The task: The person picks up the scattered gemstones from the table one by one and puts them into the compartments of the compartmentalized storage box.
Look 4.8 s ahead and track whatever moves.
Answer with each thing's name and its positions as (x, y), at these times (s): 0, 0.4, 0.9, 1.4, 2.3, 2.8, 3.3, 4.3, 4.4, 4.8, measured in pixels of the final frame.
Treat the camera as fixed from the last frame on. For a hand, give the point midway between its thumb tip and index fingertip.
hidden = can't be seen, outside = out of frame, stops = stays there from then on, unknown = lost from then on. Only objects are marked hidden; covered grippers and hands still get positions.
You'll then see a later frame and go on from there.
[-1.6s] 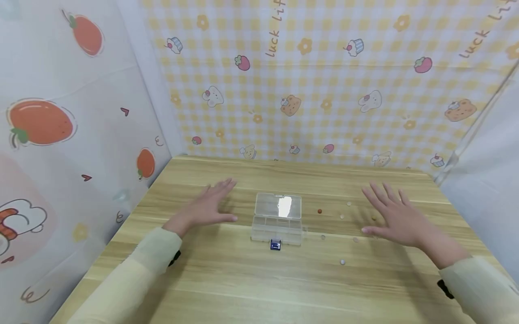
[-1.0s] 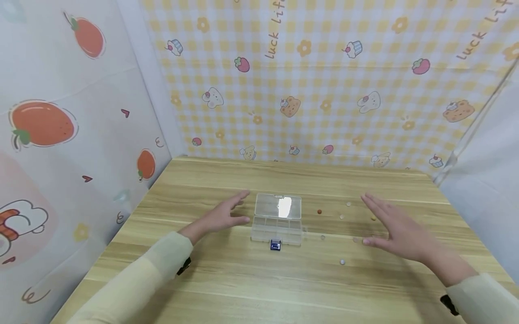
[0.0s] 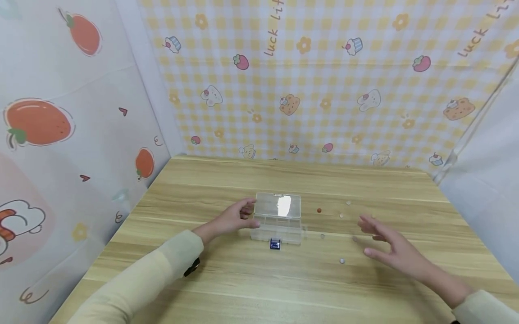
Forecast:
small pale pink gemstone: (354, 238) (354, 238) (354, 238) (354, 238) (354, 238) (357, 236) (356, 235) (338, 230) (333, 228) (310, 220)
right hand: (361, 233) (365, 237) (360, 240) (358, 238) (353, 238) (353, 239) (355, 240) (337, 230) (331, 227) (307, 220)

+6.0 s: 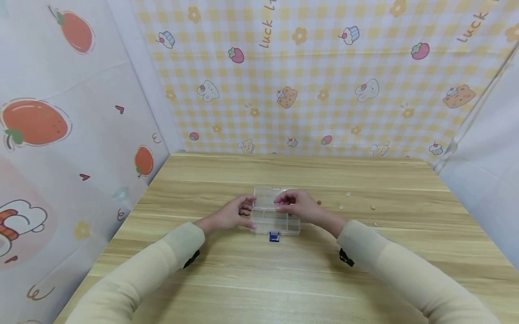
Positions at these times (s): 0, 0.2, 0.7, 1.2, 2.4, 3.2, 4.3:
small pale pink gemstone: (276, 208) (270, 208) (260, 209) (256, 210) hidden hidden hidden
right hand: (273, 207) (267, 209) (257, 209) (253, 213) (254, 216) (263, 209) (308, 210)

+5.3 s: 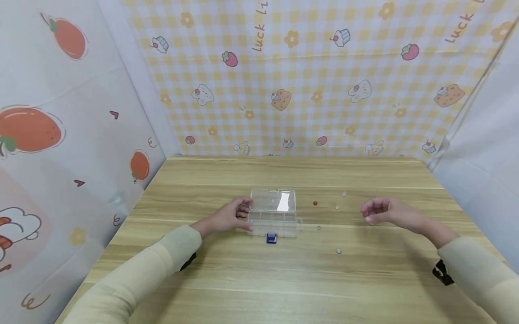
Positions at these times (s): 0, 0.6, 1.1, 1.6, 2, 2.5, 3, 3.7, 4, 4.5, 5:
small clear gemstone: (371, 223) (371, 223) (371, 223) (371, 223) (372, 223) (372, 222) (372, 222) (372, 221) (370, 220) (359, 216) (339, 213)
right hand: (363, 218) (375, 221) (373, 223) (371, 224) (370, 223) (371, 225) (373, 225) (372, 222) (370, 221) (359, 216) (339, 215)

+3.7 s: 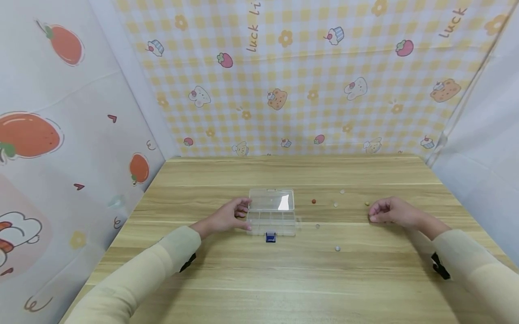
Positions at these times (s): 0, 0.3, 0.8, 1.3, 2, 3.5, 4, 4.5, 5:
small clear gemstone: (370, 218) (367, 217) (357, 213) (336, 211) (310, 209) (267, 209) (261, 213) stops
right hand: (370, 219) (368, 218) (356, 214) (336, 213) (308, 210) (264, 209) (259, 214) stops

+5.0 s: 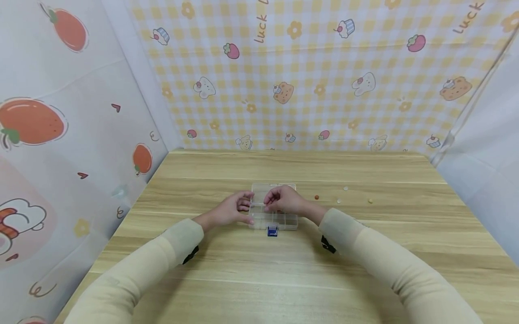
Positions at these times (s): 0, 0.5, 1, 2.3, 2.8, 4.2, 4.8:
right hand: (262, 208) (265, 203) (278, 198) (324, 218) (337, 234) (339, 249) (339, 250)

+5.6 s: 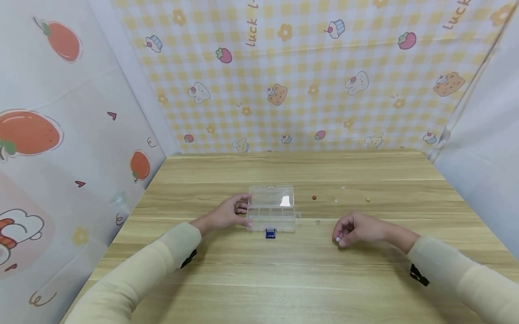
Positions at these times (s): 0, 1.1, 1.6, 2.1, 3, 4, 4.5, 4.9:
round bluish-white gemstone: (338, 239) (316, 219) (301, 212) (286, 206) (275, 206) (274, 209) (273, 210) hidden
right hand: (336, 245) (315, 224) (299, 216) (284, 210) (273, 210) stops

